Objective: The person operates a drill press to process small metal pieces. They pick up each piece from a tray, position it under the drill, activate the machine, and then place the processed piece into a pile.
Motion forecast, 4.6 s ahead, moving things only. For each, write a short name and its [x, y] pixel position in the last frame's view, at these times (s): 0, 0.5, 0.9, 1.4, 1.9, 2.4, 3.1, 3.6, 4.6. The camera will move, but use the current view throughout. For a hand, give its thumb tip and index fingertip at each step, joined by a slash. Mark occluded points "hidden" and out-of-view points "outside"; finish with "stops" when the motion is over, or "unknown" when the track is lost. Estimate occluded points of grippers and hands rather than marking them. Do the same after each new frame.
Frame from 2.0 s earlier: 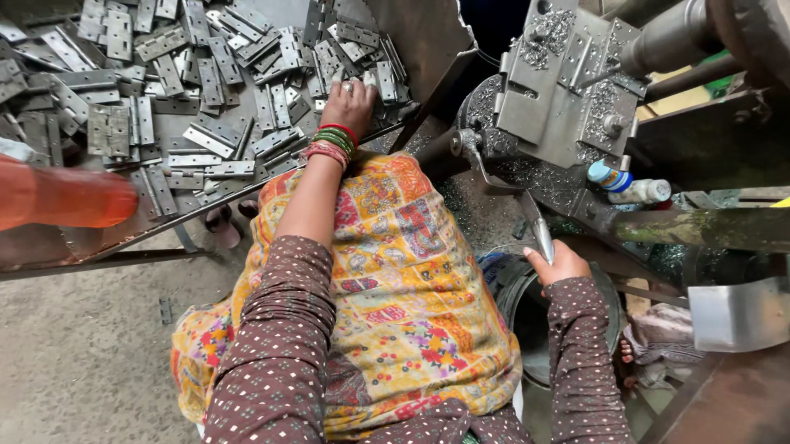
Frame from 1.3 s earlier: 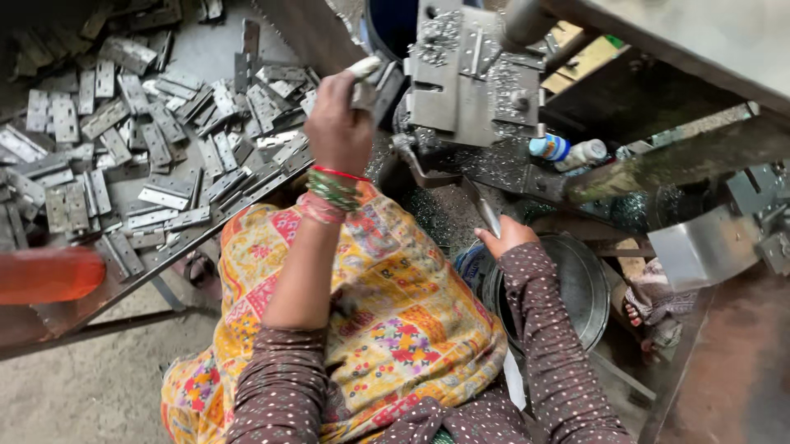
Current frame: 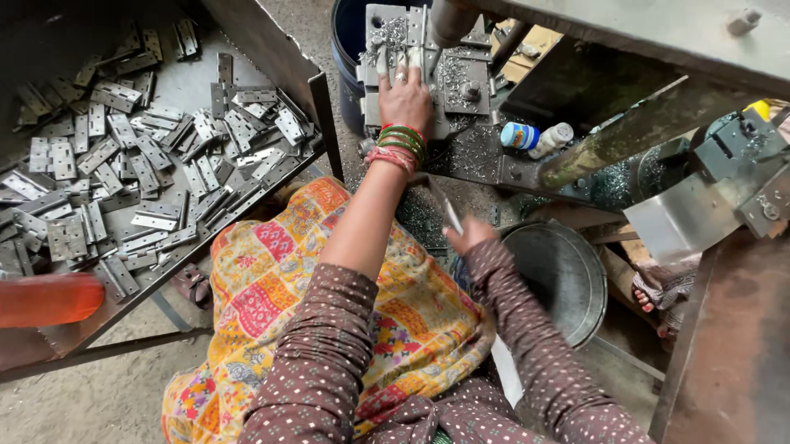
metal drill press lever: [444, 205] [446, 205] [449, 191] [448, 192] [452, 195] [441, 203] [442, 200] [441, 201] [410, 169]
steel hinge: [420, 65] [421, 51] [426, 36] hidden hidden hidden hidden hidden hidden
steel hinge: hidden hidden [437, 114] [429, 85] [427, 106] [417, 83] [417, 74] [413, 60] [367, 103]
left hand: [422, 90]/[419, 89] [421, 90]/[420, 90] [424, 111]/[422, 113] [436, 96]/[432, 84] [426, 135]/[422, 126] [416, 106]/[415, 105] [418, 103]/[417, 103] [420, 104]/[417, 105] [230, 102]/[215, 90]
right hand: [444, 230]/[465, 229] [445, 232]/[462, 230] [447, 219]/[470, 217] [444, 217]/[467, 214] [443, 219]/[470, 214] [437, 226]/[455, 225] [439, 223]/[461, 221] [440, 226]/[460, 224] [409, 196]/[429, 200]

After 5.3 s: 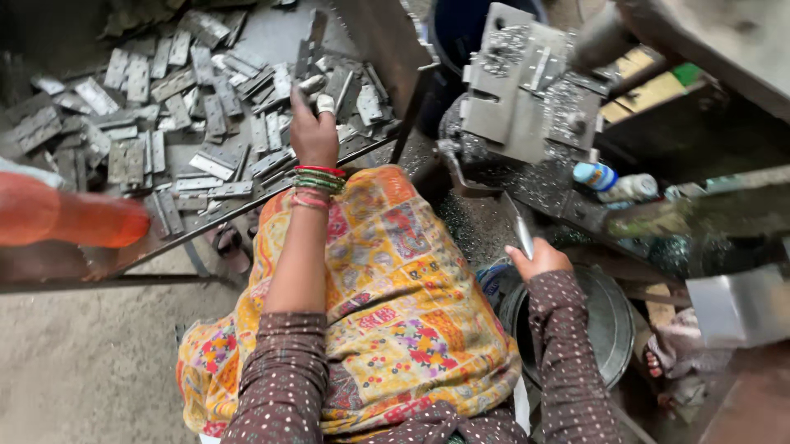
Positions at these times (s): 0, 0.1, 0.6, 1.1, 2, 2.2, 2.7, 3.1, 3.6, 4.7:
metal drill press lever: [515, 220] [512, 222] [513, 230] [499, 233] [494, 236] [497, 235] [497, 232] [511, 223] [510, 221] [500, 223]
steel hinge: [542, 68] [542, 68] [542, 68] [535, 70] [540, 54] [540, 51] hidden hidden hidden hidden
steel hinge: [338, 92] [382, 76] [520, 141] [520, 113] [527, 94] [526, 89] [534, 68] hidden hidden hidden
steel hinge: hidden hidden hidden hidden hidden hidden hidden [526, 165] [518, 113] [515, 114]
left hand: [323, 100]/[297, 76] [366, 93]/[350, 68] [518, 176]/[511, 168] [514, 140]/[509, 134] [524, 117]/[518, 116] [517, 131]/[512, 129] [520, 109]/[513, 115] [525, 178]/[525, 164] [516, 136]/[515, 108] [513, 132]/[510, 131]
right hand: [508, 249]/[530, 253] [505, 249]/[527, 252] [500, 254]/[525, 257] [491, 255]/[511, 259] [487, 254]/[505, 253] [482, 254]/[504, 251] [485, 256]/[501, 255] [501, 247]/[523, 249] [500, 244]/[521, 249] [491, 250]/[510, 252]

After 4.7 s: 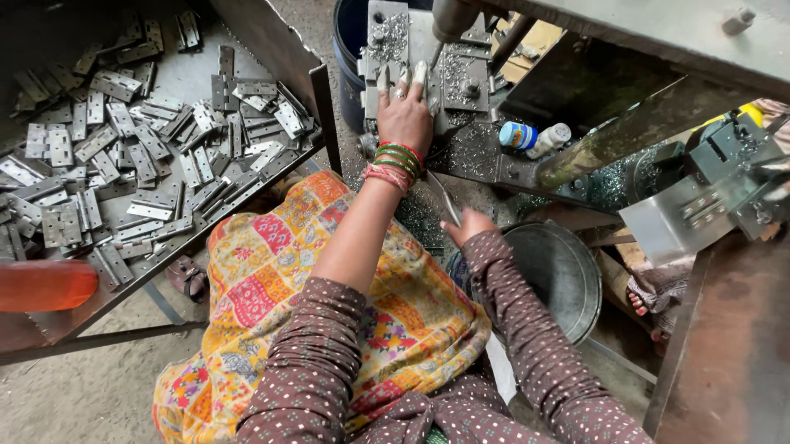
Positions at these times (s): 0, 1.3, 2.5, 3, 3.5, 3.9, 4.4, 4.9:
metal drill press lever: [443, 197] [447, 211] [430, 202] [429, 204] [425, 206] [426, 202] [426, 202] [421, 214]
steel hinge: [423, 90] [421, 55] [401, 72] [401, 72] [402, 66] [398, 62] [398, 60] [397, 54]
steel hinge: hidden hidden [232, 83] [398, 124] [401, 104] [398, 101] [396, 99] [397, 93]
left hand: [422, 106]/[421, 106] [428, 83]/[422, 86] [236, 103]/[218, 88] [397, 151]/[390, 136] [401, 124]/[397, 115] [401, 126]/[398, 116] [407, 124]/[399, 122] [405, 120]/[399, 120]
right hand: [441, 225]/[461, 223] [436, 225]/[459, 225] [425, 223]/[447, 223] [423, 227]/[449, 225] [423, 230]/[444, 231] [421, 230]/[445, 225] [422, 227]/[446, 226] [415, 234]/[435, 232]

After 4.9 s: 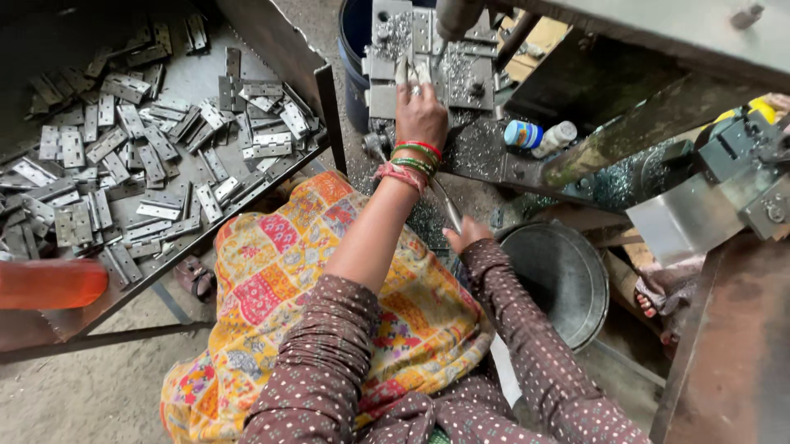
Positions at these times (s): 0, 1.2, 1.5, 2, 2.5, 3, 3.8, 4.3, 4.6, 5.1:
metal drill press lever: [447, 206] [452, 190] [454, 191] [449, 188] [450, 189] [449, 189] [445, 203] [449, 201] [451, 193] [459, 180]
steel hinge: [426, 72] [427, 47] hidden hidden hidden hidden hidden hidden hidden hidden
steel hinge: hidden [442, 117] [449, 124] [421, 91] [426, 79] [423, 77] [424, 61] [423, 44] [433, 36] [417, 31]
left hand: [434, 100]/[427, 101] [430, 118]/[433, 114] [435, 132]/[438, 119] [417, 112]/[407, 90] [424, 99]/[421, 92] [422, 102]/[421, 101] [425, 95]/[423, 99] [426, 68]/[424, 69] [428, 65]/[426, 66] [331, 78]/[324, 65]
right hand: [441, 227]/[462, 225] [448, 215]/[474, 212] [447, 214]/[471, 214] [446, 213]/[472, 213] [446, 216]/[472, 216] [442, 217]/[467, 212] [435, 223]/[456, 220] [440, 221]/[461, 218] [444, 215]/[468, 216] [452, 204]/[475, 206]

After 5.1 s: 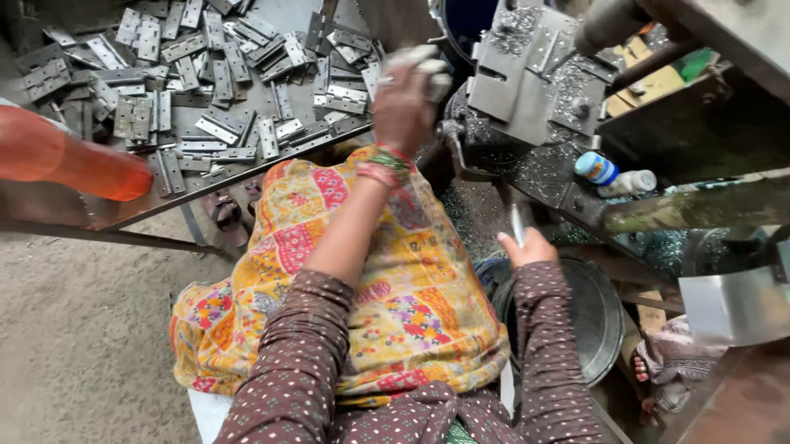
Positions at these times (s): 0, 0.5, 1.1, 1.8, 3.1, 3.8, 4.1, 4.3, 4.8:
metal drill press lever: [512, 213] [495, 204] [488, 218] [485, 214] [474, 227] [479, 223] [487, 216] stops
steel hinge: [544, 49] [544, 49] [544, 49] [518, 67] [521, 41] hidden hidden hidden hidden
steel hinge: hidden [326, 90] [387, 76] [501, 108] [509, 81] [512, 67] hidden hidden hidden
steel hinge: hidden hidden hidden hidden hidden hidden [496, 150] [502, 119] [493, 120]
left hand: [434, 84]/[432, 68] [336, 96]/[341, 91] [371, 88]/[366, 60] [494, 131]/[491, 121] [499, 113]/[493, 114] [496, 107]/[490, 114] [488, 161]/[491, 145] [498, 135]/[499, 124] [484, 143]/[476, 122]
right hand: [499, 235]/[518, 242] [483, 227]/[498, 239] [478, 240]/[498, 246] [473, 238]/[498, 244] [463, 243]/[480, 246] [466, 244]/[486, 246] [477, 235]/[499, 240] stops

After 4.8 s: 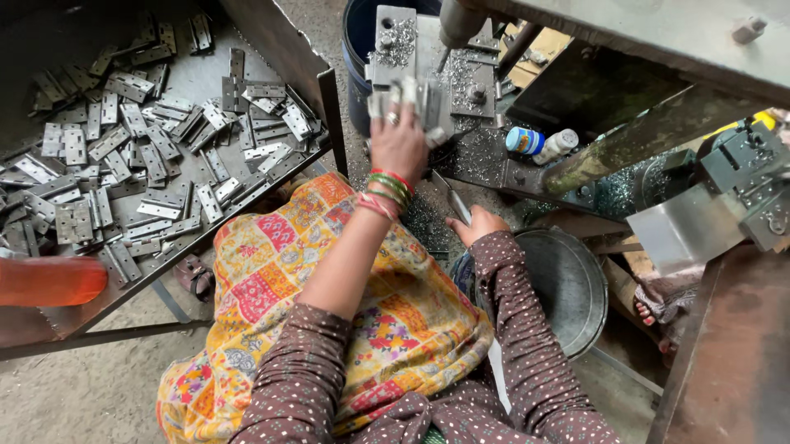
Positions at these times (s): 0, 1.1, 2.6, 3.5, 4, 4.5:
metal drill press lever: [453, 199] [447, 214] [453, 197] [439, 188] [436, 195] [439, 210]
steel hinge: [427, 106] [427, 86] [428, 57] [404, 59] stops
steel hinge: hidden hidden hidden [248, 152] [229, 134] [401, 124]
left hand: [423, 128]/[410, 111] [437, 100]/[426, 87] [431, 92]/[428, 97] [263, 164]/[253, 146] [244, 154]/[229, 133] [415, 154]/[414, 137]
right hand: [447, 220]/[472, 221] [439, 231]/[458, 233] [445, 226]/[471, 226] [436, 214]/[456, 220] [432, 221]/[450, 226] [430, 228]/[454, 223]

